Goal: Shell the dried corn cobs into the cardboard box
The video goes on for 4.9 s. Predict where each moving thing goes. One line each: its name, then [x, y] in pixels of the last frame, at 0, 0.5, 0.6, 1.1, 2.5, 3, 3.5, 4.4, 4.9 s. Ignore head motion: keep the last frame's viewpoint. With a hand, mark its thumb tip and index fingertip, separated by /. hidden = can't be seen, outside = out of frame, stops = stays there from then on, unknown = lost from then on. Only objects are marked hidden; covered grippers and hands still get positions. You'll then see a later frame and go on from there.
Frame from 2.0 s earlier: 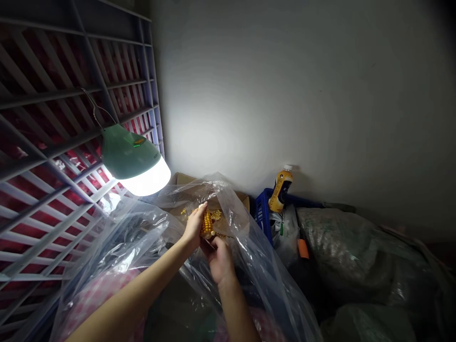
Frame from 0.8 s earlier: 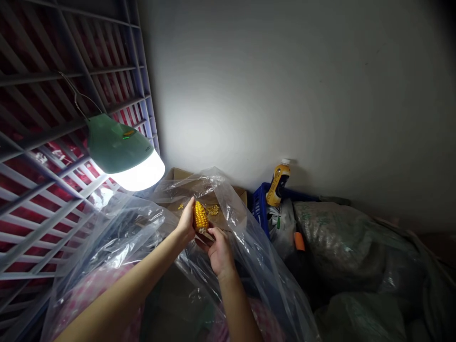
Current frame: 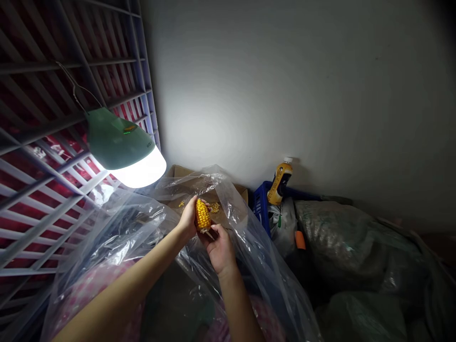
left hand: [198, 196]/[204, 201] [199, 197]/[206, 205] [199, 198]/[206, 206] [194, 198]/[202, 204] [200, 195]/[207, 207] [198, 198]/[205, 207] [198, 199]/[205, 208] stops
right hand: [213, 226]/[211, 222] [211, 234]/[210, 225] [210, 235]/[210, 226] [213, 228]/[208, 223] [209, 230]/[206, 226] [211, 228]/[206, 225] [206, 233]/[206, 231] [206, 233]/[203, 227] [204, 235]/[204, 231]

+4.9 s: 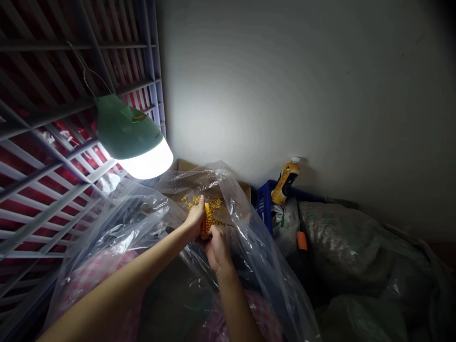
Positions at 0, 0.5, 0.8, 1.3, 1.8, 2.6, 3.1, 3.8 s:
dried yellow corn cob: [207, 219] [208, 215] [205, 211] [223, 216] [211, 215] stops
left hand: [204, 197]/[210, 207] [204, 191]/[211, 203] [201, 190]/[210, 200] [226, 200]/[231, 199] [217, 196]/[216, 205] [216, 196]/[212, 205] stops
right hand: [208, 230]/[208, 226] [215, 226]/[210, 221] [210, 222]/[207, 216] [233, 214]/[216, 215] [220, 226]/[213, 223] [217, 223]/[214, 221] [213, 229]/[214, 230] [212, 223]/[210, 222]

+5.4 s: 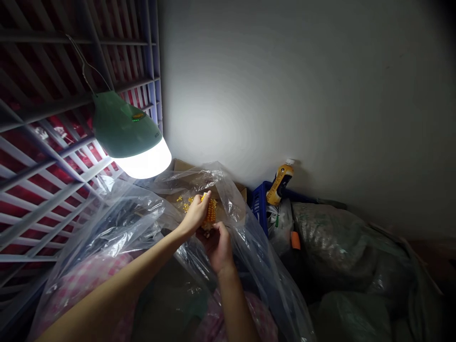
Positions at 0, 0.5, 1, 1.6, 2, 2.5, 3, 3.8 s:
left hand: [210, 191]/[207, 202] [211, 194]/[209, 202] [209, 192]/[208, 203] [209, 190]/[210, 199] [209, 190]/[211, 201] [208, 188]/[213, 199] [209, 188]/[216, 200] [201, 189]/[209, 197]
right hand: [211, 225]/[207, 224] [209, 225]/[208, 225] [212, 222]/[208, 220] [215, 220]/[209, 218] [211, 228]/[211, 227] [217, 221]/[212, 218] stops

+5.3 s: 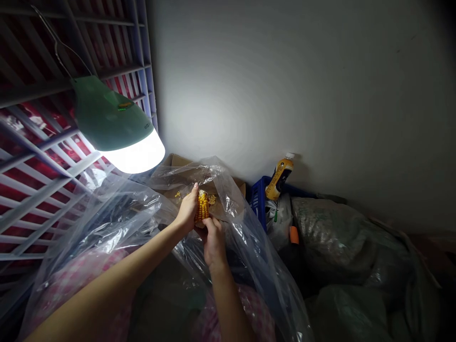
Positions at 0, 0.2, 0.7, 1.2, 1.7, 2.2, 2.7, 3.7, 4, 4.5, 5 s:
dried yellow corn cob: [202, 208] [198, 205] [203, 208] [202, 208] [204, 209] [203, 208] [203, 207] [204, 208] [205, 209] [205, 218] [202, 212]
left hand: [198, 183]/[203, 196] [193, 183]/[202, 194] [207, 185]/[207, 192] [206, 186]/[205, 195] [208, 187]/[207, 195] [208, 186]/[206, 194] [209, 186]/[206, 194] [211, 186]/[208, 197] [213, 189]/[209, 200] [214, 196]/[209, 207] [209, 189]/[207, 198]
right hand: [203, 220]/[199, 213] [205, 223]/[202, 214] [209, 218]/[205, 214] [206, 225]/[206, 214] [208, 218]/[205, 214] [209, 217]/[205, 214] [209, 216]/[205, 212] [209, 217]/[205, 213] [210, 216]/[206, 214] [208, 220]/[208, 221] [209, 212]/[203, 209]

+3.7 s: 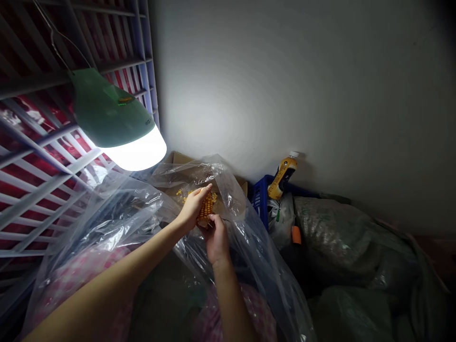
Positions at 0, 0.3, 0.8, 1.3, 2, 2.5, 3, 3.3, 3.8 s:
dried yellow corn cob: [206, 207] [207, 208] [207, 217] [204, 211] [201, 205] [201, 205] [200, 204] [199, 203] [197, 199]
orange and black screwdriver: [295, 224] [295, 224] [295, 224] [295, 224] [298, 226] [300, 226] [266, 250] [220, 282] [214, 277]
left hand: [213, 185]/[211, 196] [216, 187]/[211, 199] [217, 195]/[211, 206] [212, 187]/[209, 197] [200, 196]/[208, 195] [201, 191]/[208, 197] [197, 189]/[206, 197] [195, 184]/[205, 194] [194, 178]/[204, 190]
right hand: [211, 216]/[207, 212] [212, 215]/[208, 213] [210, 219]/[210, 220] [211, 211]/[205, 208] [324, 227]/[313, 200] [296, 227]/[294, 233] unknown

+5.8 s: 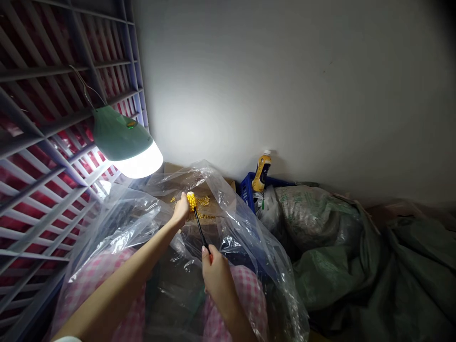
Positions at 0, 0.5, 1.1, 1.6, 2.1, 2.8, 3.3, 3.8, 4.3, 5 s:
dried yellow corn cob: [191, 202] [189, 204] [189, 204] [188, 206] [190, 208] [194, 211] [192, 206] [196, 205] [203, 202] [194, 194]
orange and black screwdriver: [205, 246] [202, 245] [202, 245] [205, 241] [222, 219] [212, 204] stops
right hand: [207, 247]/[199, 256] [205, 244]/[196, 252] [205, 239]/[197, 250] [209, 235]/[201, 246] [224, 216]/[222, 223] [213, 200]/[209, 205] [204, 209]/[207, 206] [204, 210]/[210, 208] [209, 209]/[212, 206] [204, 207]/[209, 207]

